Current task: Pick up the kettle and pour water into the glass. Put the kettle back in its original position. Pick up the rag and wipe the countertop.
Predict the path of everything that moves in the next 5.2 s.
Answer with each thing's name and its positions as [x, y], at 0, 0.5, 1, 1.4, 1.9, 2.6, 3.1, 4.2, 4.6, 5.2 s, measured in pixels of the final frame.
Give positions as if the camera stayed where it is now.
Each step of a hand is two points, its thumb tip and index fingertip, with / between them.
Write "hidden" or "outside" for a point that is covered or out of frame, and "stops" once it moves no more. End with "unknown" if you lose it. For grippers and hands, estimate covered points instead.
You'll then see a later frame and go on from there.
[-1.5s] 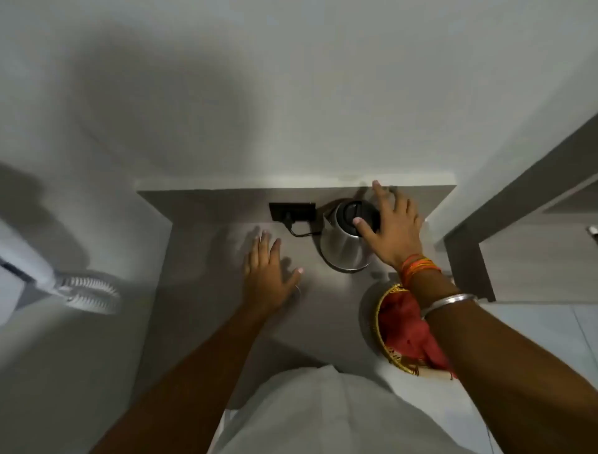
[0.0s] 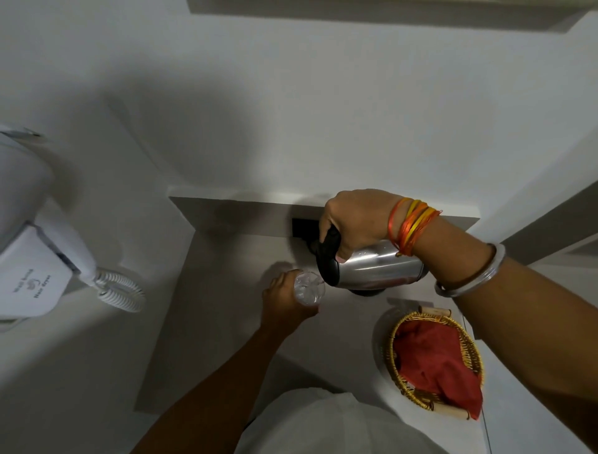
steel electric kettle: [371, 264] [375, 261] [382, 255] [376, 263] [372, 255] stops
clear drinking glass: [308, 289] [310, 293] [309, 293] [307, 288] [305, 289] [307, 290] [293, 300] [274, 266] [278, 278] [300, 301]
red rag: [437, 362] [437, 362] [437, 362] [437, 362] [437, 362] [437, 362] [426, 333] [316, 277] [310, 344] [428, 325]
left hand: [320, 309]/[303, 280] [323, 312]/[307, 284] [321, 315]/[306, 287] [326, 308]/[303, 278] [321, 310]/[304, 280] [324, 312]/[305, 279] [311, 321]/[293, 289] [294, 286]/[278, 251] [295, 300]/[284, 268] [316, 324]/[304, 291]
right hand: [338, 258]/[324, 242] [334, 253]/[335, 232] [344, 254]/[329, 234] [363, 253]/[345, 234] [399, 250]/[397, 228] [416, 279]/[440, 260] [419, 340]/[427, 327] [300, 314]/[302, 282] [313, 368]/[300, 358] [437, 361]/[433, 335]

